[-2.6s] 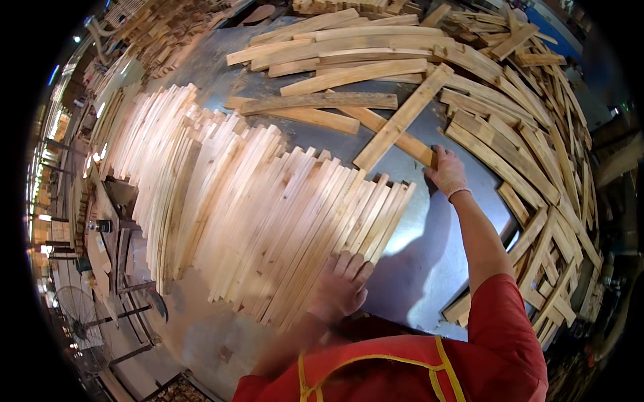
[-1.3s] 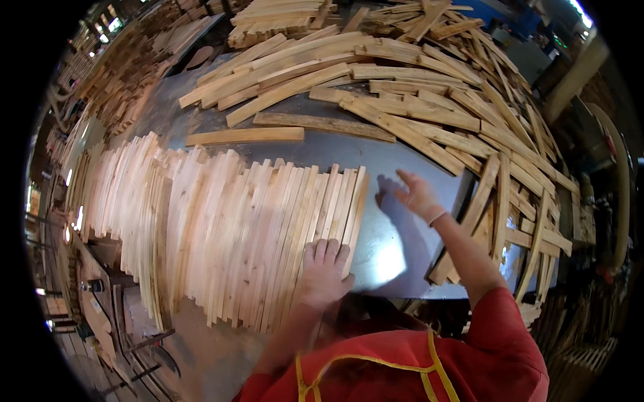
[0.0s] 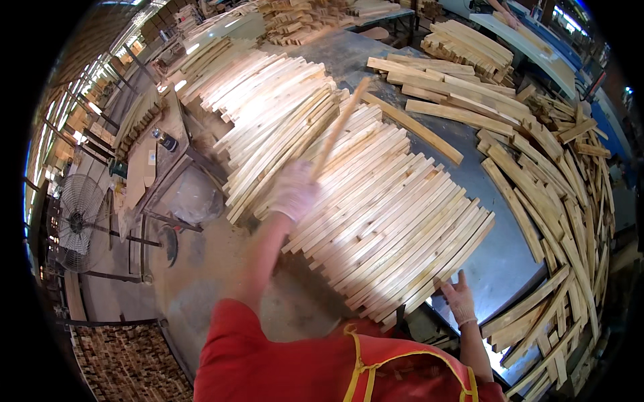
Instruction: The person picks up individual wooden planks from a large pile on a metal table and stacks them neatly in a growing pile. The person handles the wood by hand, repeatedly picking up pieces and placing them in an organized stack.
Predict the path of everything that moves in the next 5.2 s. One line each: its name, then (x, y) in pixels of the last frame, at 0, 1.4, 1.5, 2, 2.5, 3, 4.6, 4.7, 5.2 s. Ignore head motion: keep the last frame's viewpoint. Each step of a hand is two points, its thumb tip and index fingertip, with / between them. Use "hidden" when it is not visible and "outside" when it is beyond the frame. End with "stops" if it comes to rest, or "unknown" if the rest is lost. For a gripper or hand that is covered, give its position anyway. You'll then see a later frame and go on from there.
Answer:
brown weathered plank: (453, 266) (438, 274) (440, 277) (440, 284) (436, 278) (445, 277) hidden hidden hidden
bunch of pale planks: hidden hidden hidden (420, 269) (418, 256) (431, 257) (359, 193) (368, 191) (377, 195)
left hand: (315, 184)/(314, 173) (423, 288)/(429, 269) (395, 289)/(394, 270) (345, 302)/(349, 301) (327, 300)/(327, 297) (338, 302)/(341, 302) (317, 190)/(324, 177) (331, 186)/(337, 163) (340, 182)/(335, 158)
right hand: (440, 282)/(457, 270) (453, 264)/(459, 255) (451, 268)/(457, 259) (438, 277)/(445, 268) (570, 212)/(566, 206) (461, 268)/(476, 250) (387, 227)/(392, 216) (382, 220)/(386, 212) (479, 206)/(491, 186)

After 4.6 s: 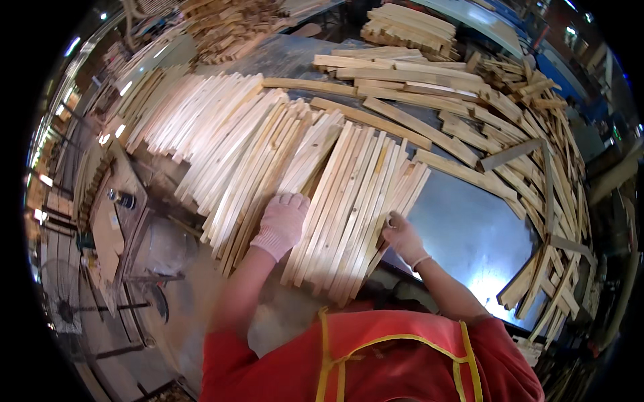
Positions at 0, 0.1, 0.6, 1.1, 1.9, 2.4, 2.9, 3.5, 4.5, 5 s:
bunch of pale planks: (347, 211) (356, 207) (367, 208) (367, 208) hidden hidden hidden hidden hidden hidden
long yellowish plank: (468, 173) (468, 173) (463, 175) (448, 226) (371, 208) hidden hidden hidden hidden hidden
bark-edged tan plank: hidden hidden hidden hidden hidden (365, 185) (277, 184) (269, 185) hidden hidden
knotty golden plank: hidden hidden hidden hidden hidden hidden hidden (327, 175) (364, 177) (322, 192)
left hand: (300, 217)/(303, 200) (315, 211)/(315, 185) (322, 203)/(310, 180) (336, 221)/(326, 201) (360, 238)/(348, 221) (358, 190)/(347, 178) (265, 213)/(259, 194) (330, 191)/(318, 193) (393, 186)/(392, 165) (315, 208)/(292, 185)
right hand: (379, 233)/(379, 220) (373, 229)/(373, 218) (455, 184)/(462, 163) (449, 215)/(448, 213) (422, 145)/(414, 141) (391, 236)/(371, 233) (379, 157)/(378, 135) (397, 148)/(396, 135) (454, 168)/(418, 175) (338, 260)/(327, 232)

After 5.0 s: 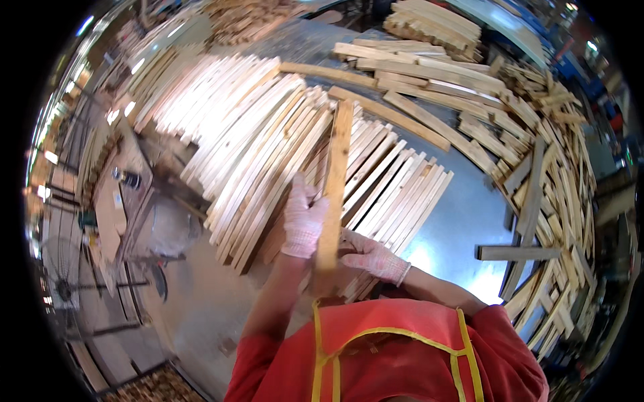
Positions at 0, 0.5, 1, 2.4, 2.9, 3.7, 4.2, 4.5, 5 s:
knotty golden plank: (336, 186) (298, 179) hidden hidden hidden hidden hidden hidden hidden
dark gray-brown plank: (530, 196) (530, 196) (539, 175) (447, 246) (438, 229) (424, 227) hidden hidden hidden
dark gray-brown plank: (518, 253) (518, 253) (518, 253) (518, 253) (474, 233) (433, 230) (427, 226) hidden hidden
dark gray-brown plank: hidden (514, 237) (514, 237) (514, 237) (514, 237) (513, 215) (435, 226) (436, 223) hidden
light knotty plank: hidden hidden hidden (536, 172) (536, 172) (536, 172) (536, 172) (536, 172) (529, 203)
left hand: (327, 202)/(306, 176) (269, 220)/(269, 198) (420, 248)/(421, 219) (401, 275)/(399, 246) (414, 273)/(418, 245) (404, 271)/(412, 245) (416, 265)/(416, 239) (417, 262)/(426, 238) (423, 258)/(429, 237)
right hand: (346, 259)/(338, 227) (370, 217)/(373, 199) (482, 194)/(487, 194) (438, 222)/(445, 211) (477, 227)/(475, 221) (507, 246)/(524, 236) (395, 291)/(396, 290) (479, 234)/(486, 224) (505, 211)/(507, 205)

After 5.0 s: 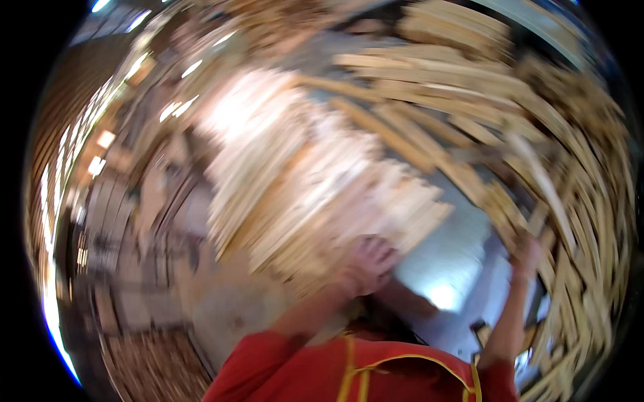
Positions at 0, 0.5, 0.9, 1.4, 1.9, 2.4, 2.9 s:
light knotty plank: (533, 231) (420, 277) (364, 272) (393, 263) hidden hidden hidden
pale smooth plank: (543, 186) (543, 186) (543, 186) (543, 186) (451, 180) (454, 189) (449, 186)
left hand: (388, 276)/(398, 254) (421, 284)/(417, 253) (324, 231)/(324, 204) (324, 250)/(320, 223) (381, 281)/(389, 255) (386, 278)/(394, 253) (384, 281)/(393, 259)
right hand: (512, 238)/(518, 231) (377, 307)/(390, 279) (353, 317)/(373, 280) (424, 297)/(432, 275) (469, 194)/(473, 171) (464, 241)/(482, 213) (469, 229)/(481, 201)

